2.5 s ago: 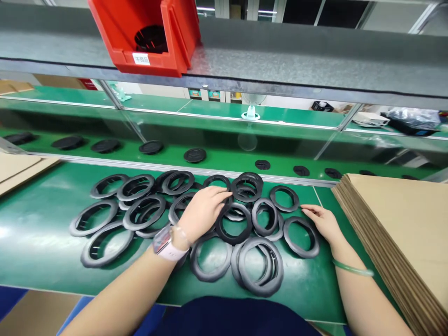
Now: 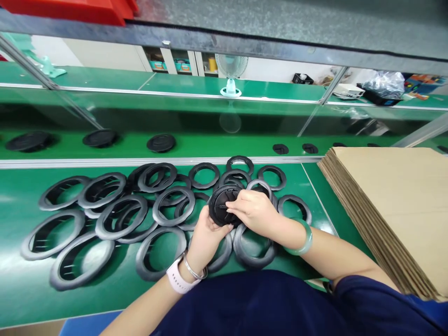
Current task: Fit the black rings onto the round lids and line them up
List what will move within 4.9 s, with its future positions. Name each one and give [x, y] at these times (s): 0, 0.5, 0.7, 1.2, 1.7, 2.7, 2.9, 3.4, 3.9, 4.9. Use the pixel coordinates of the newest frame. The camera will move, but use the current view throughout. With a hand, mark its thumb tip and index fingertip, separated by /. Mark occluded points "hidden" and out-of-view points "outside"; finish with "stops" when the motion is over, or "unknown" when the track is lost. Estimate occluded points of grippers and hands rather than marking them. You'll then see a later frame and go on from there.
black plastic ring: [226, 203] [226, 204] [226, 204] [227, 205] [227, 207] [225, 207] [225, 207] [225, 209] [227, 217] [249, 206]
round black lid: [225, 205] [226, 206] [226, 206] [227, 207] [227, 208] [225, 208] [225, 208] [225, 210] [227, 218] [249, 208]
left hand: [234, 225]/[221, 209] [234, 225]/[221, 210] [234, 225]/[220, 211] [234, 225]/[221, 210] [235, 226]/[221, 211] [234, 227]/[219, 214] [233, 227]/[219, 213] [234, 228]/[220, 212] [227, 227]/[217, 208] [217, 223]/[216, 207]
right hand: [229, 209]/[227, 206] [233, 210]/[229, 209] [233, 210]/[229, 209] [233, 209]/[230, 210] [231, 209]/[232, 210] [228, 211]/[229, 209] [230, 210]/[227, 206] [229, 210]/[222, 200] [235, 203]/[236, 198] [253, 205]/[258, 191]

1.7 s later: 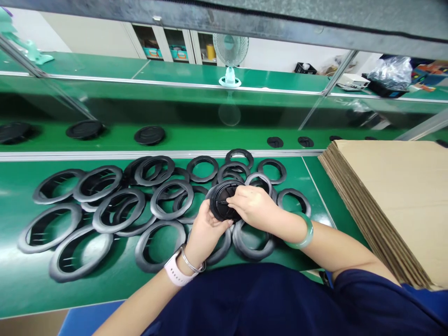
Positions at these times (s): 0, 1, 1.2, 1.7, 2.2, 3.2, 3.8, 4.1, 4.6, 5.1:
black plastic ring: [226, 201] [222, 202] [223, 202] [223, 203] [224, 212] [247, 203] [279, 182] [275, 182] [220, 129] [201, 135]
round black lid: [226, 202] [222, 203] [222, 203] [222, 204] [223, 214] [247, 205] [279, 181] [275, 181] [220, 129] [201, 134]
round black lid: [275, 142] [275, 142] [275, 142] [275, 142] [275, 142] [275, 142] [275, 142] [275, 142] [258, 140] [251, 140]
left hand: [234, 220]/[220, 205] [233, 220]/[218, 207] [233, 221]/[218, 207] [233, 221]/[219, 206] [226, 221]/[216, 202] [216, 217]/[215, 201] [228, 224]/[231, 214] [231, 224]/[234, 209] [226, 223]/[230, 219] unknown
right hand: [230, 203]/[231, 204] [227, 205]/[228, 203] [229, 204]/[226, 200] [228, 204]/[221, 194] [234, 196]/[235, 192] [253, 199]/[258, 184] [291, 175]/[286, 174] [291, 174]/[284, 173] [228, 135]/[226, 129] [252, 141]/[248, 137]

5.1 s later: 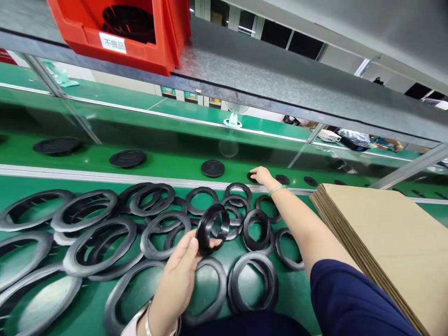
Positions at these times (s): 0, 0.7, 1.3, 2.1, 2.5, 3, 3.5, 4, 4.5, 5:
black plastic ring: [222, 238] [220, 233] [229, 236] [229, 240] [231, 241] [231, 243] [234, 245] [231, 251] [228, 248] [251, 224]
round black lid: [252, 176] [254, 171] [238, 242] [237, 243] [237, 243] [236, 245] [238, 247] [234, 254] [230, 251] [253, 225]
right hand: [250, 176]/[247, 172] [253, 173]/[253, 172] [240, 241]/[234, 238] [239, 247]/[232, 246] [238, 245]/[234, 245] [240, 247]/[229, 235] [244, 230]/[242, 222] [238, 238]/[242, 231] [231, 253]/[235, 231] [253, 225]/[256, 211]

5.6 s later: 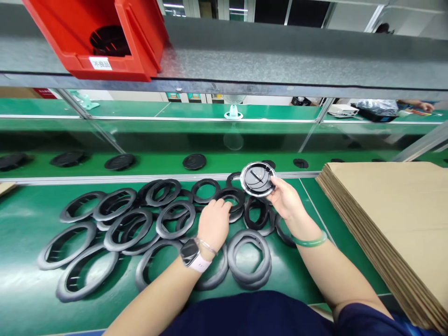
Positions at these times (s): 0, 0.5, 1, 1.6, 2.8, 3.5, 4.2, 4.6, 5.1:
black plastic ring: [258, 179] [225, 151] [215, 159] stops
round black lid: [258, 178] [225, 150] [215, 158] stops
black plastic ring: [230, 203] [224, 213] [225, 221] [222, 215] [227, 218] [227, 221] stops
round black lid: [269, 164] [269, 164] [257, 162] [256, 161] [224, 215] [225, 218] stops
left hand: [228, 213]/[231, 209] [223, 225]/[221, 220] [219, 223]/[226, 225] [226, 231]/[219, 224] [231, 239]/[221, 227] [231, 240]/[221, 227] [231, 242]/[220, 225] [230, 244]/[219, 226] [231, 243]/[220, 222]
right hand: [270, 177]/[267, 177] [236, 160]/[233, 154] [258, 165]/[255, 163] [259, 163]/[258, 162] [234, 225]/[225, 222] [231, 223]/[229, 224] [230, 226]/[226, 224] [232, 226]/[224, 224] [230, 227]/[222, 219]

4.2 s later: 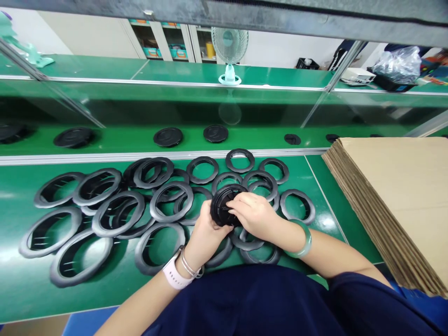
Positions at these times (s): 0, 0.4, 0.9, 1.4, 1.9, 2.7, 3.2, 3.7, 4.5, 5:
black plastic ring: [229, 205] [229, 206] [229, 205] [226, 214] [229, 211] [312, 149] [291, 144] [244, 129] stops
round black lid: [229, 206] [229, 207] [229, 206] [227, 215] [229, 213] [301, 147] [286, 145] [245, 129] stops
black plastic ring: [260, 187] [260, 187] [260, 187] [260, 187] [260, 187] [269, 189] [244, 198] [230, 201] [233, 201] [232, 198]
round black lid: [292, 139] [292, 139] [292, 139] [292, 139] [292, 139] [292, 139] [292, 139] [292, 139] [273, 131] [237, 198]
left hand: [233, 225]/[221, 207] [233, 226]/[220, 208] [234, 225]/[220, 204] [227, 218]/[218, 203] [222, 213]/[217, 202] [255, 204]/[268, 195] [240, 215]/[233, 206] [234, 221]/[223, 211] [236, 218]/[223, 209] [235, 219]/[224, 206]
right hand: [232, 209]/[227, 207] [235, 209]/[226, 207] [233, 210]/[224, 202] [234, 198]/[238, 196] [230, 216]/[233, 196] [296, 144]/[292, 143] [276, 147]/[272, 142] [254, 141]/[250, 137] [269, 140]/[267, 139] [240, 203]/[234, 202]

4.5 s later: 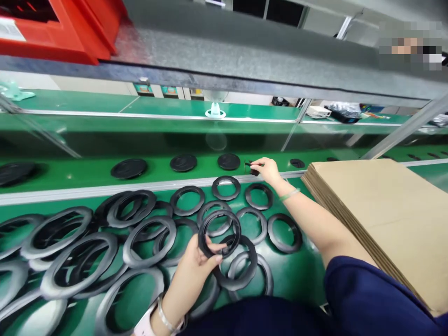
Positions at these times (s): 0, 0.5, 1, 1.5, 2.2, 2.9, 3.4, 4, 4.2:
black plastic ring: [219, 234] [217, 231] [219, 233] [220, 234] [221, 235] [217, 240] stops
round black lid: [252, 166] [220, 233] [221, 234] [222, 235] [221, 236] [218, 243] stops
left hand: [224, 253]/[210, 243] [223, 254]/[211, 239] [223, 255]/[212, 240] [223, 257]/[212, 240] [225, 258]/[210, 233] [211, 245]/[205, 236] [212, 246]/[205, 236] [213, 246]/[208, 238] [212, 247]/[206, 235]
right hand: [252, 167]/[251, 166] [227, 235]/[221, 235] [229, 235]/[221, 236] [227, 236]/[223, 237] [230, 221]/[227, 213] [219, 248]/[221, 225] [220, 246]/[223, 226] [218, 248]/[222, 228] [219, 244]/[224, 225]

